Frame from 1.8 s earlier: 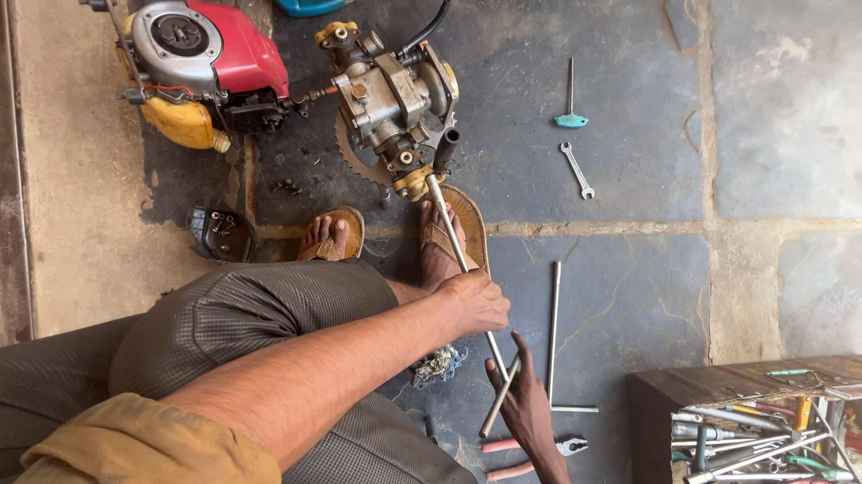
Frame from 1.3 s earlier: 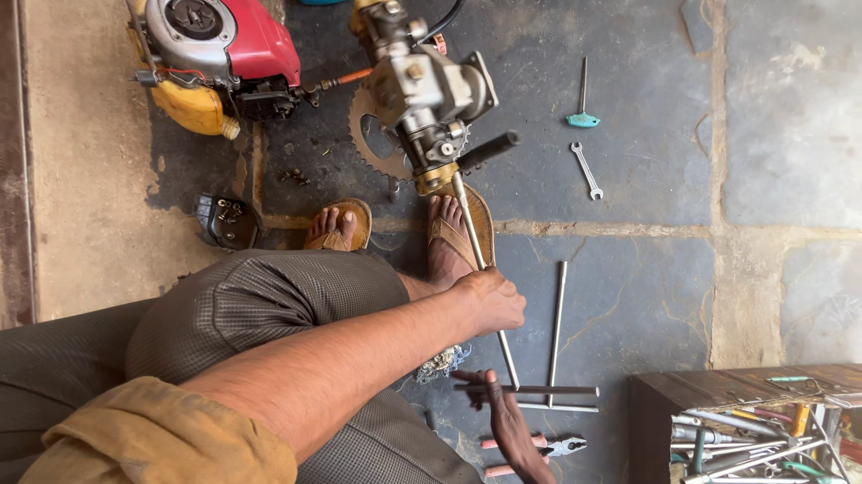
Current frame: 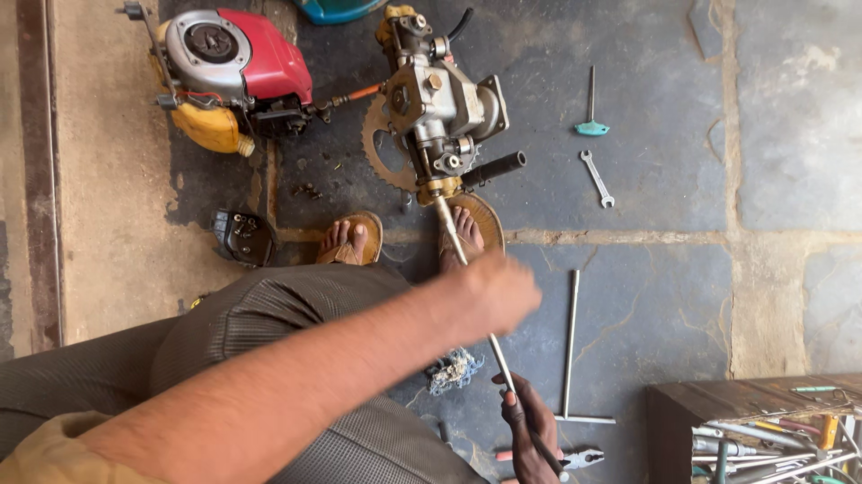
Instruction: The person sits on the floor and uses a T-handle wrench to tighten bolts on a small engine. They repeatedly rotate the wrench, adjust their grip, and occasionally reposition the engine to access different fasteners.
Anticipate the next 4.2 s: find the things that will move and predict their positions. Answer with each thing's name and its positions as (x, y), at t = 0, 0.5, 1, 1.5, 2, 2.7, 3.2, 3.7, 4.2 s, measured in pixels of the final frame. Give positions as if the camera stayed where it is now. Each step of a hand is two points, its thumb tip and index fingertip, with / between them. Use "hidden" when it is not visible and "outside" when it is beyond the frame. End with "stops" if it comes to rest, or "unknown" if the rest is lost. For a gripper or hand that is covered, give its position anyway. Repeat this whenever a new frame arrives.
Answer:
long steel T-handle socket wrench: (482, 307) (475, 301) (464, 288) (470, 315) (483, 319) (547, 268) (543, 274) (547, 274) (540, 271)
silver metal pump assembly with brass ends and black hoses: (436, 102) (436, 102) (436, 102) (450, 101) (408, 109) (395, 114) stops
left hand: (493, 297)/(498, 291) (488, 329)/(498, 315) (474, 341)/(493, 310) (386, 153)/(447, 74) (356, 135)/(369, 101) (550, 274)/(552, 252) (581, 327)/(583, 331) (585, 330)/(581, 323) (580, 322)/(578, 317)
right hand: (507, 391)/(499, 382) (498, 388)/(491, 375) (490, 383)/(489, 364) (481, 396)/(490, 373) (516, 388)/(518, 373) (604, 325)/(605, 314) (640, 352)/(663, 331) (603, 374)/(609, 345) (680, 374)/(662, 314)

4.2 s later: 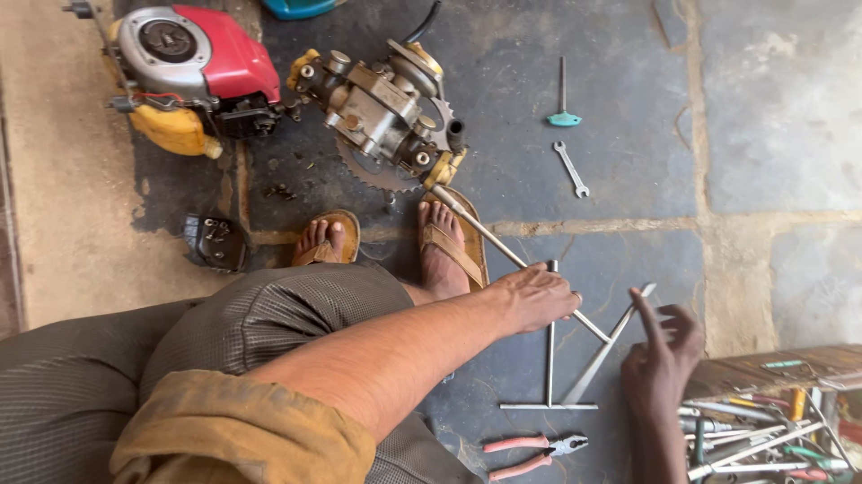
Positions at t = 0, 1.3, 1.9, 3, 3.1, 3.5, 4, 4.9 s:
long steel T-handle socket wrench: (519, 262) (511, 267) (500, 272) (534, 270) (542, 271) (533, 264) (545, 266) (537, 269)
silver metal pump assembly with brass ends and black hoses: (376, 112) (376, 112) (376, 112) (358, 84) (350, 88) (334, 89) (325, 89) (318, 102)
left hand: (558, 310)/(557, 305) (530, 310)/(525, 310) (547, 223)/(546, 214) (408, 98)/(390, 79) (405, 100)/(386, 80) (407, 99)/(389, 76) (401, 96)/(385, 76) (388, 95)/(387, 77)
right hand: (652, 354)/(635, 298) (572, 345)/(582, 317) (547, 334)/(551, 343) (610, 306)/(612, 304) (643, 320)/(636, 302) (598, 332)/(601, 321) (624, 307)/(654, 307) (608, 344)/(630, 317)

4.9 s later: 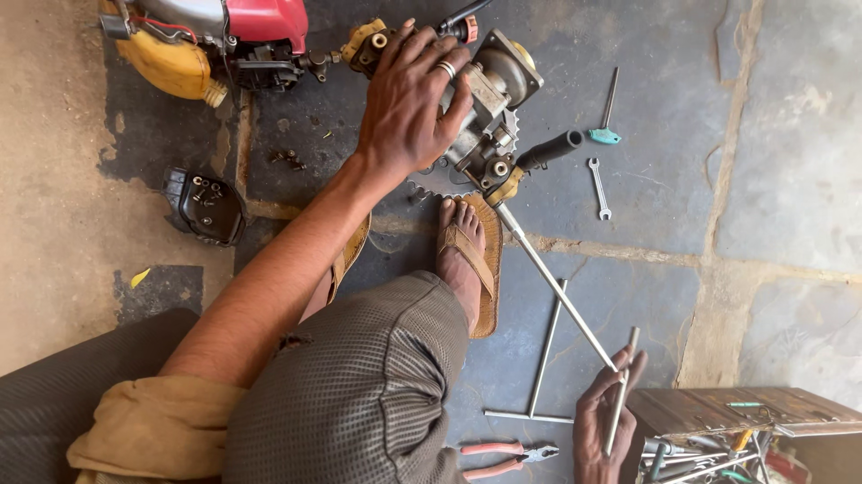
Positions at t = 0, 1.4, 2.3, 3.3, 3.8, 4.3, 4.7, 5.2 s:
long steel T-handle socket wrench: (558, 288) (595, 277) (579, 281) (590, 279) (571, 276) (576, 277) (563, 277) (555, 281)
left hand: (466, 77)/(459, 50) (465, 81)/(456, 48) (472, 80)/(461, 48) (469, 85)/(457, 51) (466, 88)/(447, 54) (461, 88)/(447, 56) (465, 84)/(453, 54) (453, 87)/(450, 56)
right hand: (623, 378)/(647, 355) (690, 360)/(700, 333) (631, 332)/(634, 357) (678, 381)/(667, 357) (646, 333)/(628, 349) (650, 334)/(637, 340) (623, 337)/(634, 361) (620, 341)/(636, 362)

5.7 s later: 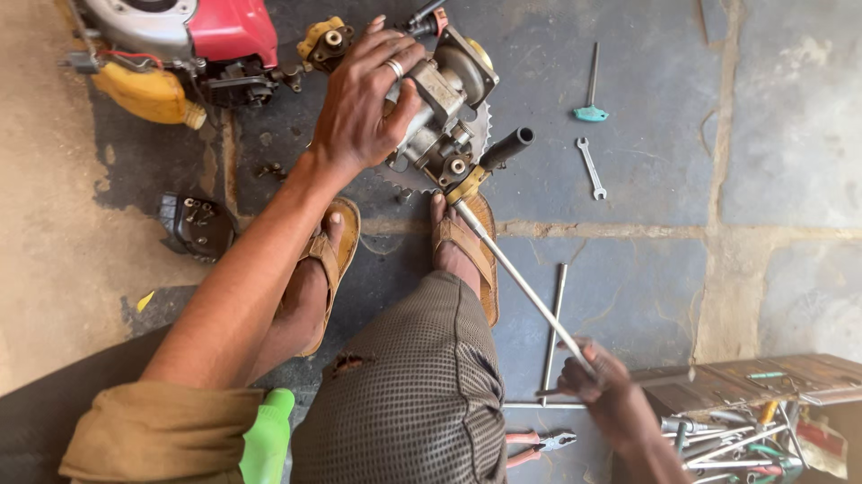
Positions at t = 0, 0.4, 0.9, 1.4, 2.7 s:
long steel T-handle socket wrench: (524, 288) (500, 296) (517, 308) (492, 322) (506, 290)
left hand: (416, 81)/(417, 52) (478, 75)/(433, 26) (471, 123)/(426, 18) (467, 116)/(437, 32) (462, 116)/(432, 25)
right hand: (587, 347)/(569, 361) (562, 373)/(540, 378) (584, 361)/(579, 396) (560, 379)/(563, 405) (559, 372)/(553, 360)

